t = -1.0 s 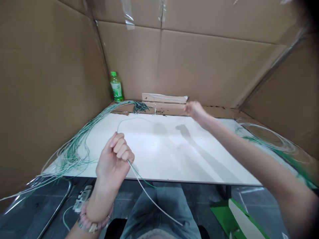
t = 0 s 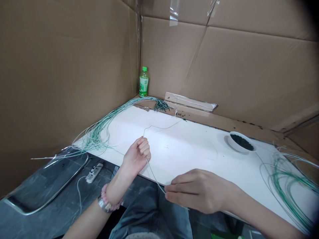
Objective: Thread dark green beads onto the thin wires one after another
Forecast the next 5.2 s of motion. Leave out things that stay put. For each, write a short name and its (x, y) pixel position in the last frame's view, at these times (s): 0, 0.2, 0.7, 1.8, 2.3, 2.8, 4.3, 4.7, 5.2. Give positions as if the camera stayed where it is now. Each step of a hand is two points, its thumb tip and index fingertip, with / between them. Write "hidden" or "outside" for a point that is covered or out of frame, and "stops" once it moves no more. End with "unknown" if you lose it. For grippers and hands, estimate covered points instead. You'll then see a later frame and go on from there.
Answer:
thin green wire: (145, 130) (146, 131) (146, 133) (177, 129) (130, 137) (188, 143) (185, 150) (175, 154) (168, 158)
thin white wire: (156, 181) (156, 183) (155, 181) hidden hidden (182, 184) hidden hidden (183, 156)
left hand: (143, 139)/(137, 146) (144, 139)/(138, 146) (144, 140)/(141, 145) (182, 145)/(180, 139) (147, 114)/(148, 121) (195, 125)/(189, 134) (152, 116)/(148, 115) (212, 124)/(216, 131) (210, 129)/(208, 133)
right hand: (173, 197)/(168, 197) (169, 189)/(168, 189) (162, 183)/(159, 184) unknown

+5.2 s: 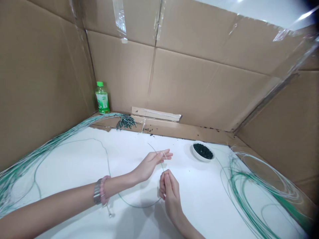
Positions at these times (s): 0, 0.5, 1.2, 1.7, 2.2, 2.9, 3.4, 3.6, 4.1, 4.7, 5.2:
thin green wire: (122, 199) (111, 216) (109, 207) (109, 223) (90, 169) (76, 196) (78, 190) (77, 191) (74, 193) stops
thin white wire: (142, 189) (139, 193) (132, 199) (130, 212) hidden hidden hidden hidden hidden hidden hidden
left hand: (166, 152)/(170, 150) (165, 166)/(173, 167) (177, 149)/(167, 151) (156, 151)/(154, 164) (144, 167)/(135, 177) (146, 174)/(141, 182) (146, 173)/(141, 181) (145, 174)/(141, 181) (144, 175)/(139, 183) (145, 174)/(139, 182) (146, 170)/(137, 182)
right hand: (166, 172)/(163, 184) (155, 171)/(152, 187) (160, 148)/(161, 161) (153, 172)/(154, 174) (196, 149)/(197, 147) unknown

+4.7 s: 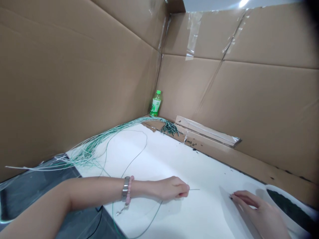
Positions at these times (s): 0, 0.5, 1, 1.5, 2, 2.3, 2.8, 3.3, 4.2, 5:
right hand: (234, 196)/(234, 198) (232, 191)/(233, 193) (231, 191)/(232, 193) (233, 190)/(232, 191) (230, 190)/(230, 190) (266, 188)/(265, 187) (269, 200)/(273, 199) (276, 196)/(278, 195) unknown

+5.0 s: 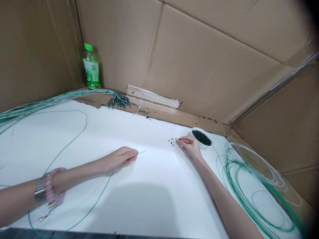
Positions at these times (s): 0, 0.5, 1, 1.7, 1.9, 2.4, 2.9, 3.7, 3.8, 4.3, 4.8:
thin green wire: (48, 169) (49, 169) (50, 167) (60, 162) (59, 162) (59, 162) (57, 163) (55, 164) stops
thin white wire: (82, 202) (83, 202) (87, 198) stops
right hand: (179, 138)/(178, 138) (180, 136)/(179, 137) (197, 132)/(196, 133) (195, 134)/(195, 136) (195, 134)/(194, 136) (194, 134)/(194, 136) (182, 138)/(181, 139) (178, 140)/(178, 141) stops

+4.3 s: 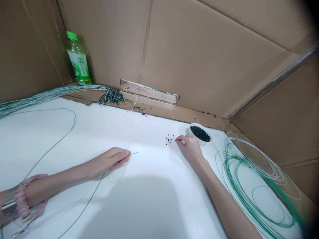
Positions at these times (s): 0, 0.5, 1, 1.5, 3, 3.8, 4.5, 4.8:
thin green wire: (30, 172) (30, 172) (30, 171) (23, 175) stops
right hand: (176, 140)/(177, 140) (175, 140)/(176, 139) (180, 136)/(180, 134) (192, 130)/(194, 129) (193, 125)/(194, 124) (194, 127)/(194, 125) (174, 137)/(175, 136) (174, 137)/(174, 136)

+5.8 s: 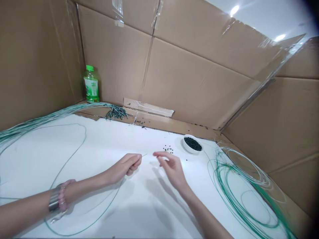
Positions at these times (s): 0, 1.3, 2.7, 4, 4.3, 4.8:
thin green wire: (54, 183) (83, 196) (123, 200) (95, 189) (92, 175) (94, 177)
thin white wire: (92, 208) (116, 203) (155, 197) (113, 176) (109, 165) (108, 166)
left hand: (142, 153)/(132, 165) (156, 155)/(156, 159) (184, 156)/(182, 153) (144, 89)/(146, 93) (142, 91)/(145, 94) (143, 91)/(146, 91)
right hand: (159, 154)/(157, 154) (158, 154)/(159, 170) (211, 168)/(206, 172) (149, 94)/(146, 98) (147, 102)/(141, 97) (145, 103)/(139, 97)

